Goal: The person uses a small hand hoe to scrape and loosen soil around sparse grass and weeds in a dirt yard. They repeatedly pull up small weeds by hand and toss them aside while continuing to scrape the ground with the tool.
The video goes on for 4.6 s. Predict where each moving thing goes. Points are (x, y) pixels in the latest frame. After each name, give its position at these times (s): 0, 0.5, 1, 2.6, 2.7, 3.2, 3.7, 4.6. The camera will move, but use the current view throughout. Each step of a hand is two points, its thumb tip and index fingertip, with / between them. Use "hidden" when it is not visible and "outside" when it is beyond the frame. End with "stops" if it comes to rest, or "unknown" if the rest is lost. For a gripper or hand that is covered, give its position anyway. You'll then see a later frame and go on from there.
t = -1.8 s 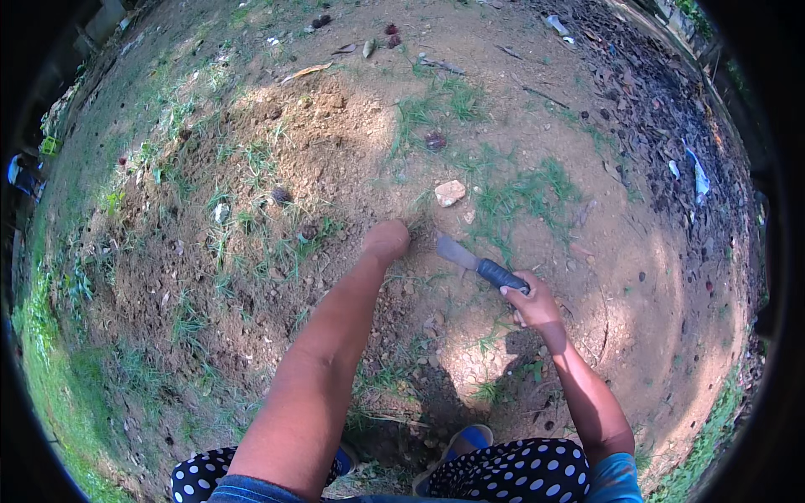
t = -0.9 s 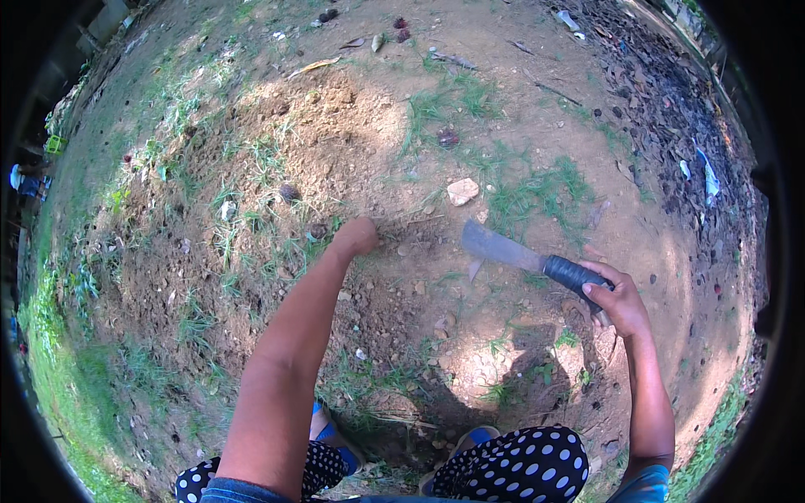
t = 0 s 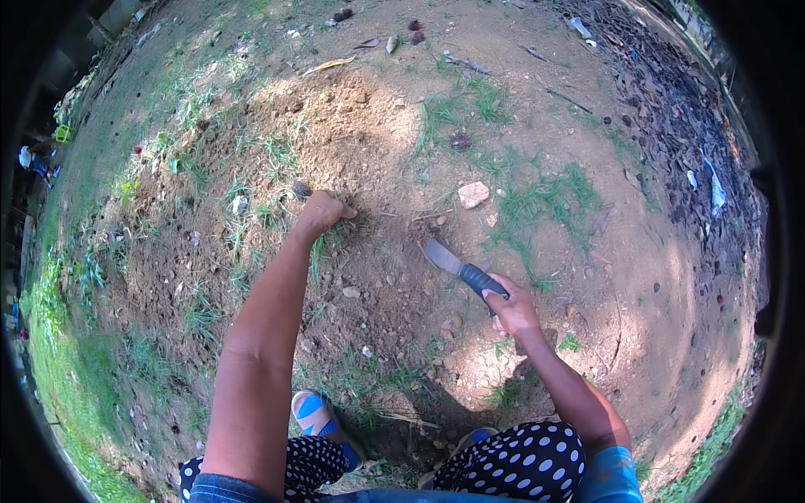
machete with black handle: (462, 270) (515, 309) (567, 325) (490, 298) (509, 310) (472, 283) (444, 276) (454, 281)
long-bladed grass clump: (332, 231) (325, 234) (295, 230) stops
left hand: (353, 216)/(340, 208) (323, 203)/(324, 189) (407, 237)/(412, 225) (410, 264)/(420, 246) (387, 263)/(395, 249) (357, 219)/(370, 205) (383, 222)/(381, 211) (383, 238)/(383, 233)
right hand: (484, 291)/(487, 278) (551, 330)/(546, 313) (600, 361)/(602, 334) (519, 326)/(523, 299) (547, 337)/(546, 313) (499, 303)/(498, 291) (474, 294)/(468, 288) (479, 316)/(487, 284)

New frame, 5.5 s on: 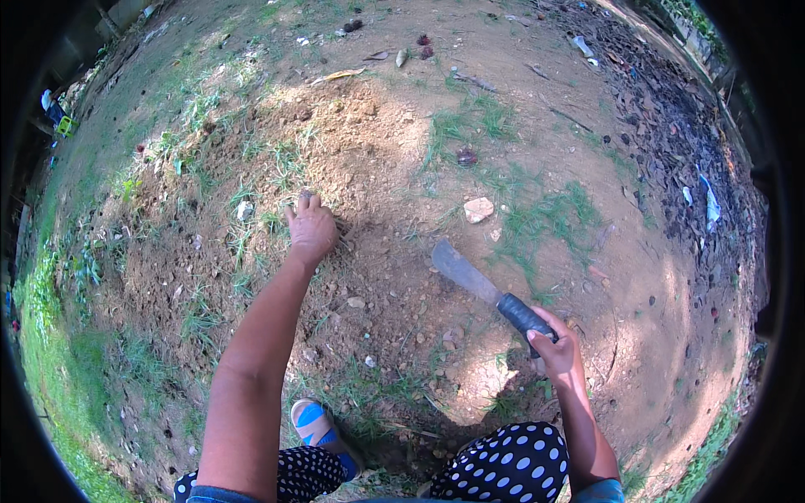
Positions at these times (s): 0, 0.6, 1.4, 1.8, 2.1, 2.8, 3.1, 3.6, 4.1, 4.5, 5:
machete with black handle: (499, 301) (492, 269) (525, 201) (530, 228) (531, 249) (531, 246) (499, 240) (550, 246) (527, 242) (468, 211) (449, 175)
left hand: (326, 224)/(325, 218) (375, 209)/(380, 188) (327, 85)/(332, 83) (370, 121)/(370, 119) (421, 174)/(428, 169) (336, 138)/(338, 115) (443, 190)/(431, 198) (405, 183)/(396, 174) (399, 198)/(399, 195) (430, 182)/(430, 168) (413, 178)/(411, 180)
right hand: (529, 333)/(533, 310) (519, 307)/(527, 280) (540, 215)/(535, 200) (553, 244)/(557, 237) (548, 274)/(553, 271) (558, 282)/(563, 260) (518, 269)/(524, 255) (580, 279)/(580, 262) (557, 280)/(559, 260) (485, 244)/(493, 228) (462, 201)/(474, 187)

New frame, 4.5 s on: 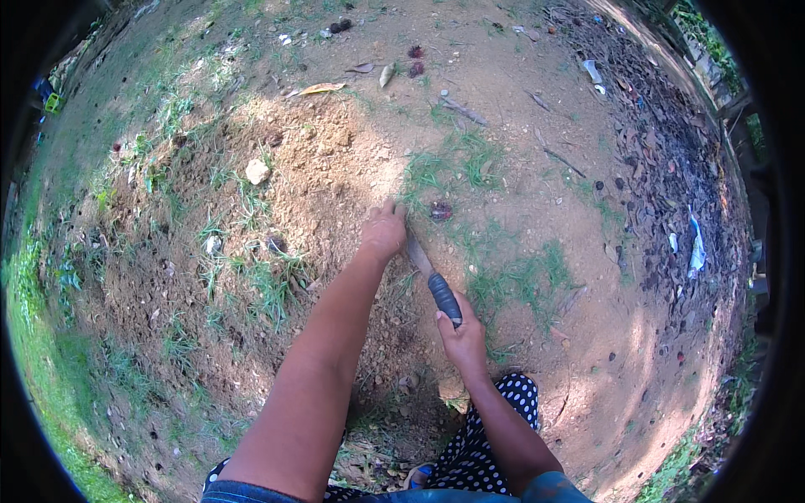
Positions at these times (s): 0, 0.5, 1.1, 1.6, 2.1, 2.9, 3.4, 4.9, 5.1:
machete with black handle: (431, 277) (417, 236) (437, 264) (484, 291) (471, 282) (477, 271) (470, 282) (478, 305) (425, 261)
left hand: (400, 226)/(402, 209) (383, 221)/(380, 220) (385, 216)/(381, 213) (381, 221)/(381, 227) (371, 228)/(373, 226) (376, 219)/(376, 220) (373, 220)/(376, 219) (315, 188)/(316, 173) (328, 185)/(334, 156)
right hand: (443, 314)/(454, 295) (426, 267)/(441, 249) (444, 302)/(460, 275) (513, 335)/(520, 304) (494, 319)/(502, 296) (500, 307)/(506, 280) (493, 319)/(498, 296) (519, 325)/(501, 322) (450, 270)/(441, 278)

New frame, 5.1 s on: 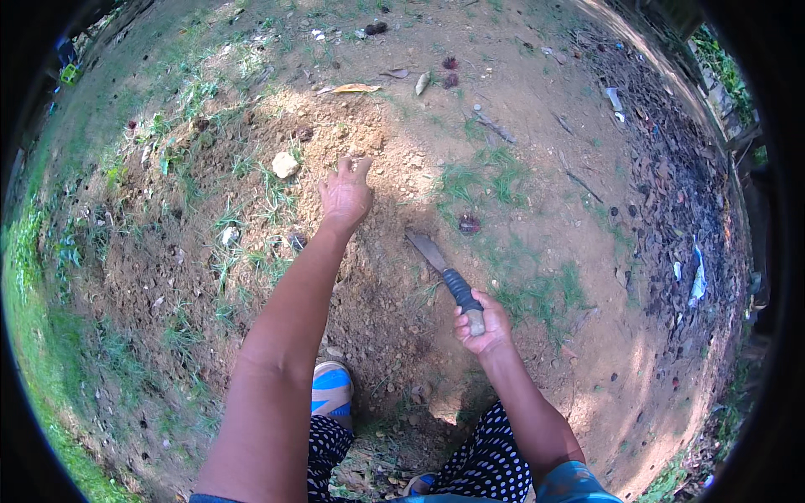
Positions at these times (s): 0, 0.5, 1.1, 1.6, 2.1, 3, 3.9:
machete with black handle: (448, 273) (450, 299) (463, 292) (463, 309) (449, 324) (497, 359) (425, 311)
left hand: (358, 189)/(366, 161) (342, 198)/(349, 170) (344, 210)/(350, 188) (356, 229)/(360, 212) (414, 250)/(418, 236) (390, 233)/(385, 215) (377, 236)/(384, 216)
right hand: (473, 284)/(462, 291) (485, 314)/(473, 319) (494, 315)/(483, 313) (486, 345)/(487, 329) (464, 360)/(477, 334) (522, 386)/(514, 378) (444, 343)/(451, 325)

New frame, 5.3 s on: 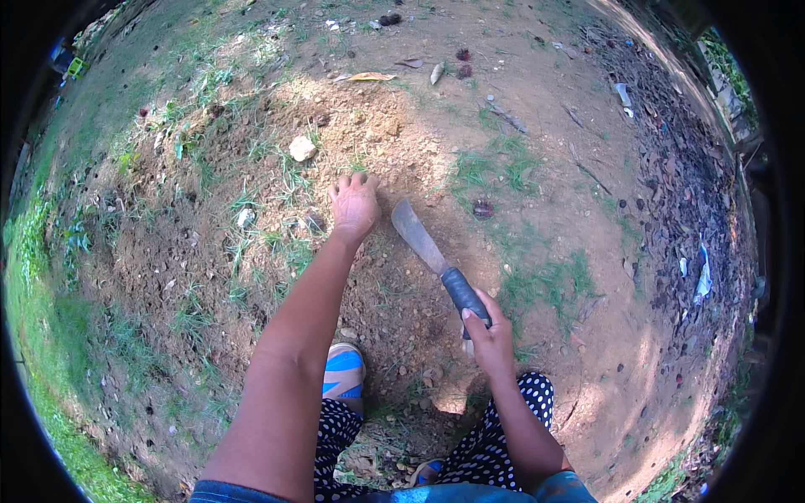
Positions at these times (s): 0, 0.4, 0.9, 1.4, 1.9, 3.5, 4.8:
machete with black handle: (447, 272) (443, 277) (464, 314) (469, 315) (458, 290) (552, 330) (547, 333)
left hand: (369, 199)/(377, 186) (385, 219)/(379, 211) (377, 231)/(377, 229) (350, 190)/(351, 172) (407, 221)/(418, 192) (430, 243)/(426, 214) (430, 233)/(431, 211)
right hand: (467, 313)/(474, 293) (463, 297)/(457, 294) (494, 335)/(482, 336) (490, 348)/(494, 331) (475, 323)/(484, 304) (559, 361)/(568, 337) (565, 359)/(561, 344)

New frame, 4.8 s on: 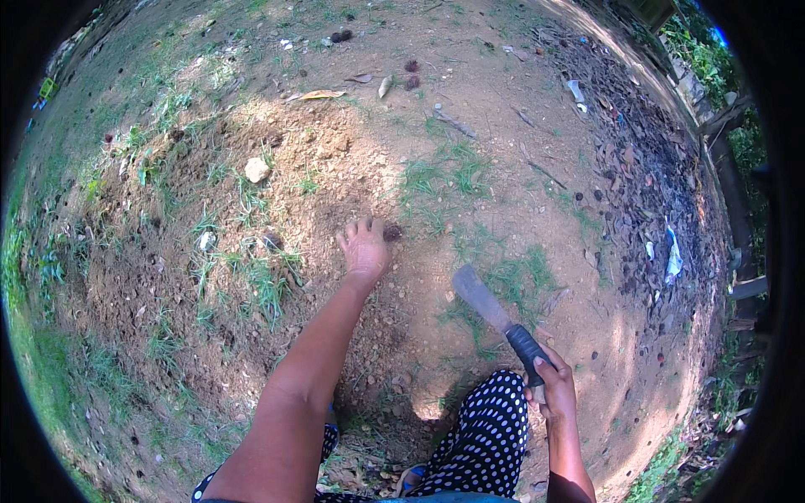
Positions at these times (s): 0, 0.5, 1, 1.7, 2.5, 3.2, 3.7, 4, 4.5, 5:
machete with black handle: (509, 329) (487, 292) (402, 261) (445, 263) (477, 276) (483, 270) (438, 244) (461, 229) (484, 253) (457, 232)
left hand: (385, 244)/(384, 222) (386, 244)/(380, 222) (373, 234)/(373, 214) (381, 236)/(374, 217) (359, 234)/(361, 214) (362, 232)/(363, 211) (375, 230)/(375, 213) stops
right hand: (530, 353)/(526, 338) (508, 328)/(514, 307) (422, 290)/(429, 278) (466, 296)/(473, 280) (495, 309)/(499, 294) (498, 305)/(503, 288) (464, 282)/(475, 258) (480, 261)/(489, 245) (501, 288)/(507, 266) (484, 263)/(485, 249)

